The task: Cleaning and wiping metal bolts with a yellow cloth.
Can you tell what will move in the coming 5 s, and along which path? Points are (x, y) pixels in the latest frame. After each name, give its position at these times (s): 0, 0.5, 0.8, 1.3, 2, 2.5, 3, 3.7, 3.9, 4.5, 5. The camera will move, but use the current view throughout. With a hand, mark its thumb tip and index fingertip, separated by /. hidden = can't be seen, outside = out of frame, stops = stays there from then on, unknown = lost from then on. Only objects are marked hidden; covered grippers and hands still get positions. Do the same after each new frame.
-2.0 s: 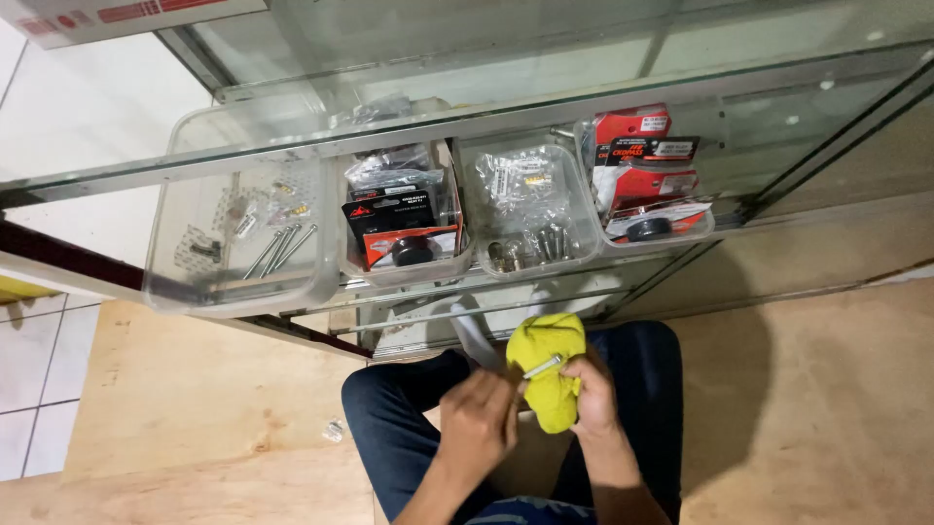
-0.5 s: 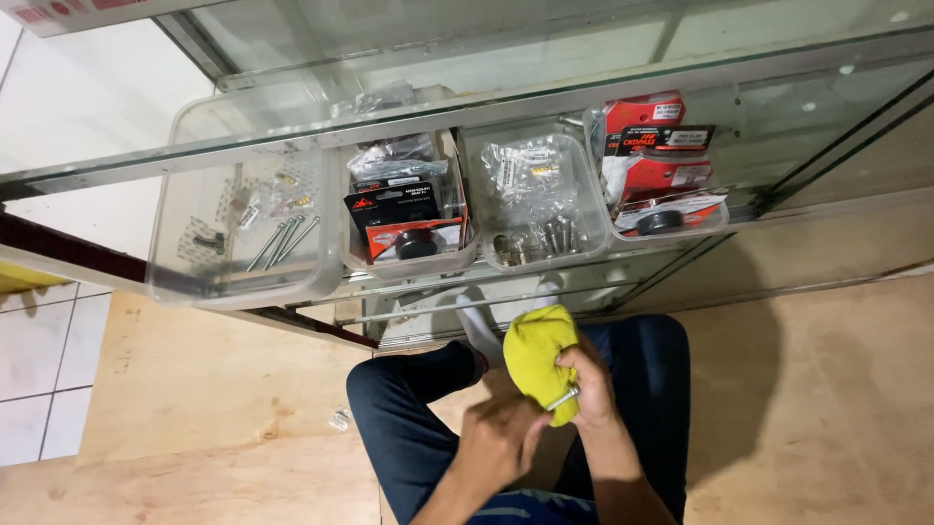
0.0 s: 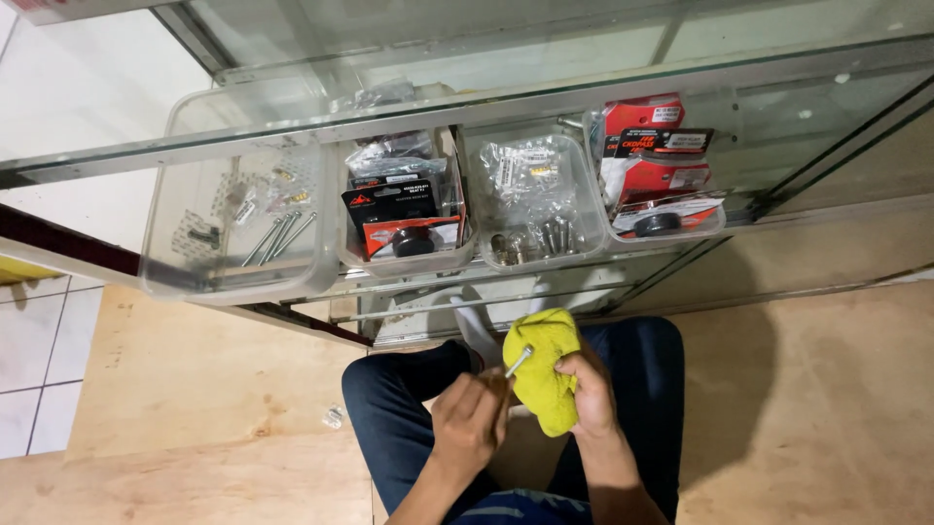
yellow cloth: (543, 367) (541, 357) (542, 363) (546, 357) (548, 356) (548, 353) (561, 341) (543, 352) stops
long silver bolt: (518, 363) (586, 455) (523, 353) (571, 433) (557, 425) (560, 415) (493, 348) (506, 336) (489, 342) (467, 377) (471, 381)
left hand: (507, 385)/(505, 377) (542, 469)/(535, 470) (493, 373)/(495, 363) (537, 443)/(530, 438) (519, 453)/(518, 436) (527, 447)/(530, 424) (493, 374)/(499, 363) (480, 362)/(484, 338) (469, 358)/(473, 344) (451, 380)/(458, 376) (450, 370)/(466, 364)
right hand: (562, 361)/(538, 328) (562, 352)/(540, 322) (562, 357)/(537, 328) (568, 352)/(549, 325) (571, 348)/(550, 330) (570, 348)/(548, 327) (574, 351)/(573, 312) (558, 346)/(536, 323) (569, 344)/(548, 319) stops

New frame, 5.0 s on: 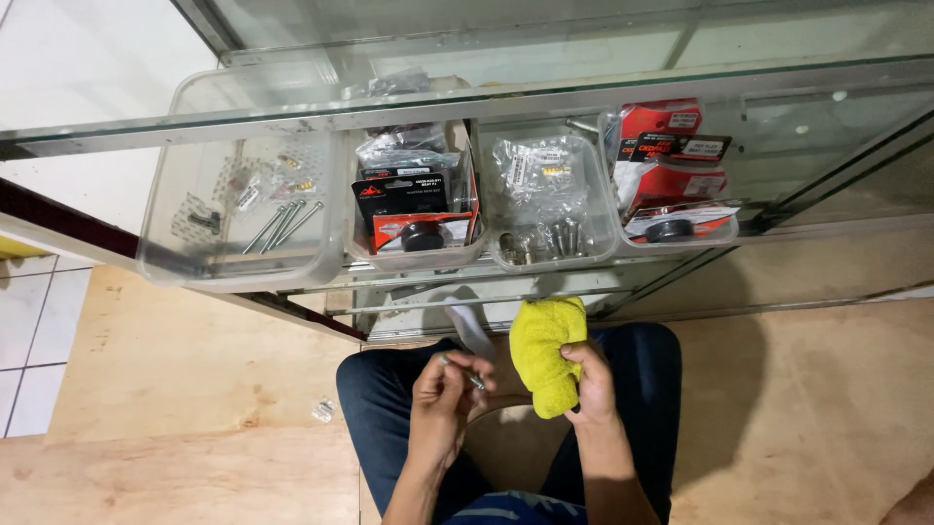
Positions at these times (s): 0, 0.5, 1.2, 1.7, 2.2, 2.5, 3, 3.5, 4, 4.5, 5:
yellow cloth: (547, 353) (538, 354) (551, 359) (546, 361) (555, 364) (585, 354) (568, 359) (549, 332) (560, 332) (546, 351) (541, 369)
long silver bolt: (471, 379) (541, 369) (539, 343) (543, 349) (542, 355) (521, 349) (499, 336) (461, 339) (497, 367) (515, 385) (509, 391)
left hand: (451, 367)/(468, 361) (504, 407)/(529, 368) (501, 382)/(527, 339) (502, 389)/(523, 350) (506, 398)/(511, 368) (489, 397)/(490, 377) (485, 352)/(487, 343) (455, 354)/(469, 356) (483, 384)/(497, 385) (504, 406)/(513, 385) (500, 404)/(512, 371)
right hand: (568, 349)/(548, 324) (559, 352)/(533, 334) (573, 348)/(543, 325) (568, 352)/(539, 331) (578, 351)/(546, 337) (617, 339)/(577, 329) (582, 374)/(567, 325) (556, 342)/(567, 320) (565, 332)/(574, 327) (546, 351)/(560, 347) (532, 376)/(554, 378)

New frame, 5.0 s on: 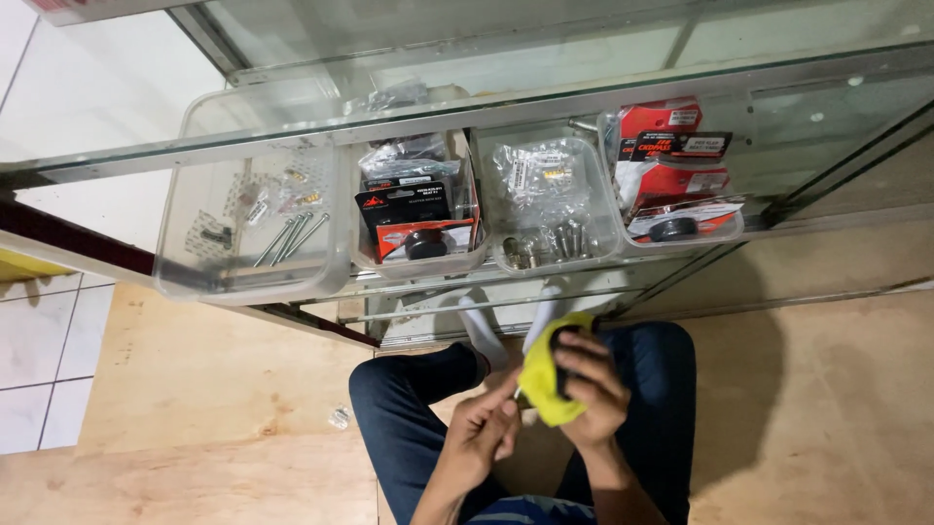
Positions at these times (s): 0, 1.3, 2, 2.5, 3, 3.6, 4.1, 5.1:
long silver bolt: (518, 392) (511, 401) (525, 387) (528, 383) (528, 380) (527, 376) (520, 376) hidden
left hand: (509, 406)/(521, 372) (521, 406)/(523, 383) (507, 409)/(518, 388) (516, 397)/(528, 372) (518, 382)/(531, 357) (524, 387)/(536, 363) (517, 385)/(527, 365) (513, 380)/(525, 360)
right hand: (539, 377)/(562, 379) (530, 386)/(546, 382) (553, 353)/(563, 349) (548, 366)/(574, 365) (527, 380)/(551, 378) (550, 373)/(561, 364) (539, 371)/(554, 365) (522, 403)/(547, 385)

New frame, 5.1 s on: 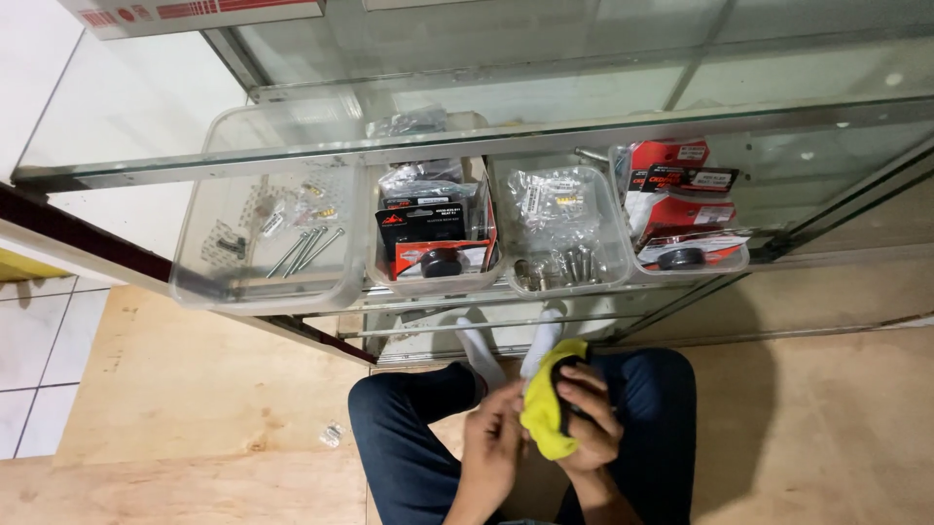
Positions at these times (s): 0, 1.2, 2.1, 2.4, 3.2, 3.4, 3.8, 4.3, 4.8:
yellow cloth: (550, 400) (589, 401) (583, 405) (599, 399) (549, 398) (534, 399) (527, 411) (558, 385) (542, 388)
long silver bolt: hidden (544, 389) (557, 421) (570, 430) (529, 423) (516, 422) (522, 422) (529, 423) (517, 417)
left hand: (516, 403)/(529, 383) (534, 408)/(538, 384) (548, 434)/(560, 402) (553, 451)/(569, 421) (525, 432)/(534, 418) (513, 432)/(523, 428) (507, 433)/(513, 419) (516, 451)/(528, 438) (507, 444)/(517, 428)
right hand: (526, 426)/(552, 409) (577, 409)/(601, 400) (570, 418)/(596, 417) (588, 401)/(611, 400) (537, 401)/(550, 390) (529, 402)/(536, 389) (511, 426)/(529, 411) (548, 388)/(561, 376) (537, 386)/(540, 366)

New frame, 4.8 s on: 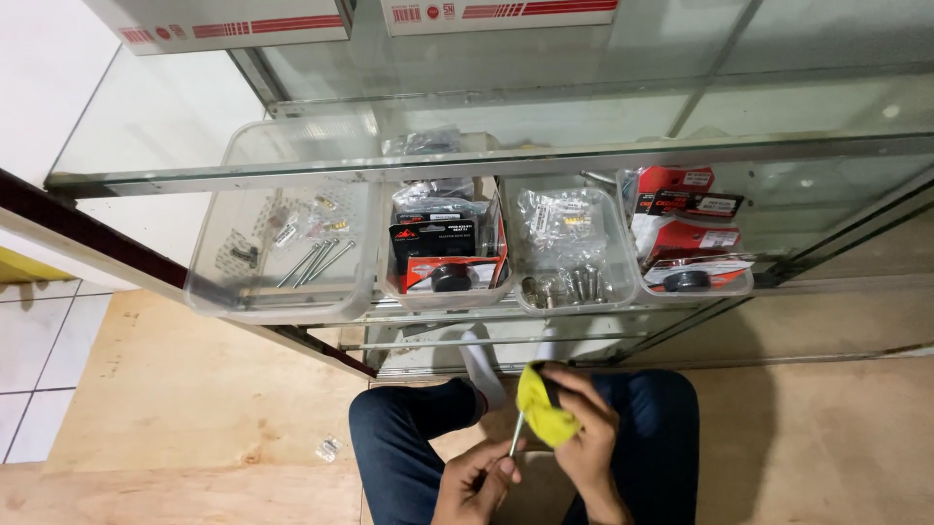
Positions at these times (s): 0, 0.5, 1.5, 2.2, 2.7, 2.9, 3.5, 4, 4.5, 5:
yellow cloth: (544, 405) (516, 431) (496, 418) (499, 415) (501, 413) (501, 412) (509, 402) (510, 403) (571, 394) (564, 423)
long silver bolt: (517, 435) (530, 411) hidden hidden hidden hidden (569, 310) stops
long silver bolt: hidden hidden hidden hidden hidden hidden hidden hidden (424, 395) (547, 363)
left hand: (507, 462)/(517, 445) (526, 427)/(524, 387) (602, 256)/(582, 247) (595, 273)/(589, 262) (603, 291)/(610, 283) (585, 294)/(593, 282) (277, 246)/(275, 239) (282, 240)/(285, 246) (425, 383)/(437, 368) (544, 414)/(543, 366)
right hand: (539, 404)/(543, 383) (518, 427)/(511, 415) (508, 431)/(504, 402) (506, 432)/(502, 398) (516, 423)/(506, 397) (507, 422)/(505, 395) (512, 410)/(507, 388) (522, 406)/(511, 384) (587, 430)/(581, 407) (595, 444)/(565, 436)

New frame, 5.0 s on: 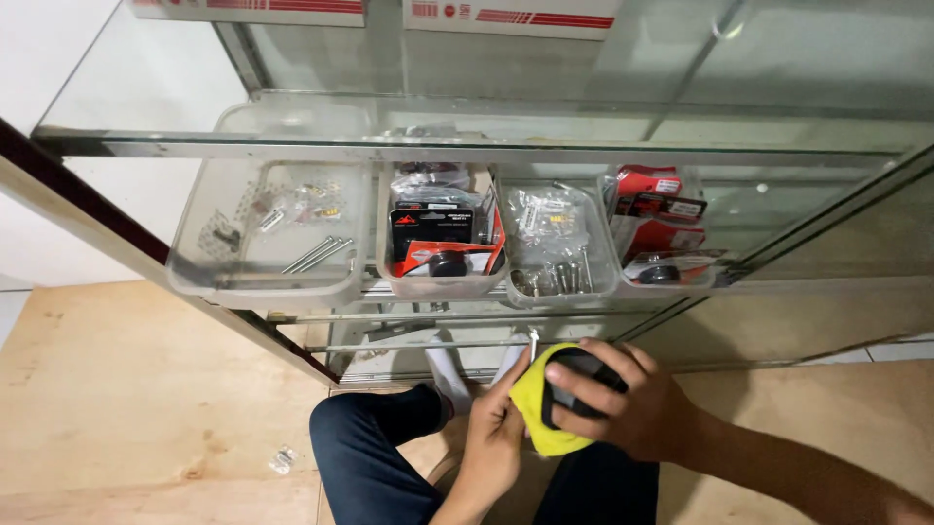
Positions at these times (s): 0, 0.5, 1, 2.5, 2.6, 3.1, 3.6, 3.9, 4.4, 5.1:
yellow cloth: (552, 400) (541, 396) (556, 364) (557, 326) (569, 295) (551, 376) (528, 405) (558, 290) (560, 332) (550, 343)
long silver bolt: (533, 347) (522, 339) (520, 373) (529, 386) (519, 384) (518, 363) (516, 343) (519, 381) (523, 381) (510, 385)
left hand: (531, 395)/(529, 350) (518, 387)/(532, 355) (524, 394)/(531, 370) (520, 410)/(539, 396) (517, 406)/(535, 411) (523, 415)/(536, 393) (514, 397)/(515, 363) (515, 409)/(524, 377) (519, 411)/(526, 377) (504, 402)/(518, 380)
right hand: (579, 419)/(554, 409) (564, 412)/(545, 405) (558, 371)/(553, 355) (585, 334)/(563, 323) (607, 311)/(577, 289) (551, 399)/(540, 392) (543, 416)/(535, 408) (582, 307)/(561, 287) (559, 356)/(555, 360) (545, 370)/(540, 362)

